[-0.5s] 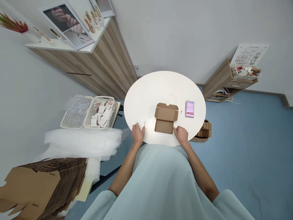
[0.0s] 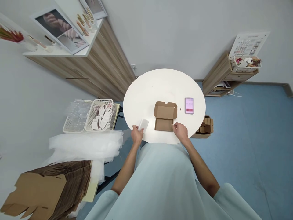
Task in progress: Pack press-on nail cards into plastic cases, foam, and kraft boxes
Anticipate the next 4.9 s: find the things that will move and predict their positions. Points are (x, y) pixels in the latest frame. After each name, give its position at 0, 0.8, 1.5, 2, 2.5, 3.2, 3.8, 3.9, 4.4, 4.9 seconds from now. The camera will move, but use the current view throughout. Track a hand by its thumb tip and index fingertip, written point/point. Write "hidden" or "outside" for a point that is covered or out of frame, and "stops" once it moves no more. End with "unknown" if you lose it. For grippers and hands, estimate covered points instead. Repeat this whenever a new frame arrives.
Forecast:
small kraft mailer box: (165, 119) (165, 115) (165, 115) (165, 115) (165, 117) (165, 118) (165, 122) (166, 122) (166, 125) (166, 125)
white foam-wrapped nail case: (143, 126) (164, 125) (164, 124) (164, 124) (164, 122) (164, 122) hidden hidden hidden hidden
left hand: (142, 128)/(139, 127) (161, 123)/(157, 120) (160, 126)/(162, 122) (160, 122)/(161, 121) (158, 111)/(155, 106) (157, 118)/(154, 111) (156, 128)/(156, 119) (156, 129)/(156, 121) (157, 135)/(158, 129) (157, 134)/(158, 128)
right hand: (173, 125)/(173, 128) (168, 124)/(168, 120) (167, 126)/(166, 124) (168, 122)/(168, 122) (175, 112)/(174, 108) (175, 118)/(175, 109) (175, 128)/(176, 120) (176, 129)/(175, 122) (174, 135)/(171, 131) (175, 132)/(172, 129)

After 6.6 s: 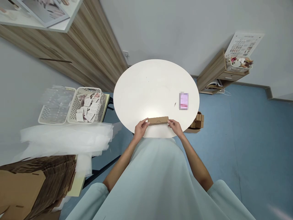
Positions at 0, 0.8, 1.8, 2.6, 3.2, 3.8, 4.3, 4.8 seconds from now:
small kraft mailer box: (158, 120) (158, 121) (159, 126) (166, 150) (187, 151) (225, 151) (228, 136) (229, 122)
left hand: (149, 122)/(149, 119) (149, 122)/(148, 121) (152, 131)/(150, 127) (156, 155)/(156, 146) (177, 155)/(173, 147) (217, 152)/(209, 148) (220, 140)/(215, 138) (221, 127)/(216, 124)
right hand: (168, 121)/(167, 121) (168, 121)/(167, 120) (168, 129)/(167, 127) (175, 157)/(176, 152) (197, 162)/(195, 158) (236, 161)/(231, 157) (238, 145)/(237, 141) (240, 128)/(238, 125)

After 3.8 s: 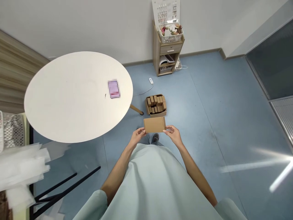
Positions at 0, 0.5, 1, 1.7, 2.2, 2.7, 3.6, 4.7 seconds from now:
small kraft mailer box: (155, 125) (163, 109) (166, 95) (158, 85) (151, 87) (152, 90) (157, 91) (157, 91)
left hand: (146, 129)/(147, 128) (159, 115)/(156, 115) (163, 102)/(160, 101) (158, 94)/(157, 95) (156, 101)/(156, 102) (154, 103)/(154, 103) (155, 101)/(155, 102) (156, 96)/(156, 96)
right hand: (163, 130)/(165, 128) (170, 114)/(171, 110) (173, 97)/(173, 95) (162, 87)/(161, 86) (154, 90)/(153, 89) (153, 92)/(153, 91) (160, 92)/(159, 91) (163, 91)/(162, 90)

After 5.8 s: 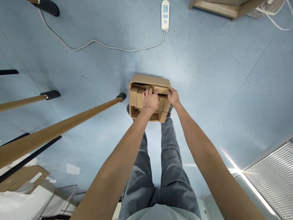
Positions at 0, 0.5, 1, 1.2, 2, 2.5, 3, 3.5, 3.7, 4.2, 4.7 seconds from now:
left hand: (157, 96)/(158, 91) (157, 97)/(158, 94) (152, 122)/(152, 114) (152, 146)/(150, 130) unknown

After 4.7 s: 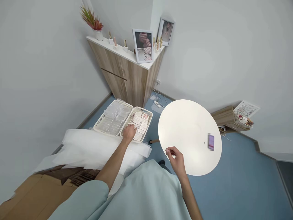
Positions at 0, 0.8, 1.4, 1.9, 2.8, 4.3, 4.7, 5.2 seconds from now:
press-on nail card: (133, 126) (157, 134) (193, 150) (196, 151) (188, 150) (191, 152) (191, 151) (192, 154)
left hand: (135, 128)/(134, 127) (155, 134)/(153, 134) (192, 150)/(187, 150) (195, 154)/(188, 148) (191, 153)/(184, 145) (189, 151)/(185, 152) (187, 148)/(184, 151) (191, 150)/(187, 147)
right hand: (167, 149)/(166, 152) (182, 150)/(180, 152) (199, 155)/(196, 157) (201, 157)/(197, 160) (191, 158)/(189, 160) (198, 150)/(195, 151) (200, 154)/(196, 155) (198, 162)/(194, 162)

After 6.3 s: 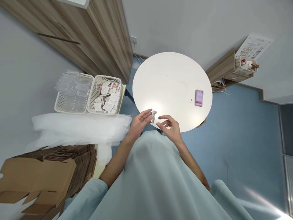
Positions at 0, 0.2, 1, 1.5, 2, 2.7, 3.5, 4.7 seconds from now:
press-on nail card: (153, 116) (154, 118) (154, 120) (157, 120) (168, 122) (161, 116) (145, 113) hidden
left hand: (153, 116)/(154, 110) (155, 118)/(153, 111) (149, 120)/(149, 115) (162, 123)/(156, 113) (166, 117)/(169, 119) (161, 117)/(156, 115) (134, 112)/(135, 109) (65, 92)/(43, 85)
right hand: (157, 123)/(158, 119) (152, 125)/(154, 116) (155, 122)/(154, 119) (158, 124)/(155, 117) (167, 128)/(171, 112) (164, 121)/(160, 114) (147, 117)/(146, 108) (113, 111)/(112, 98)

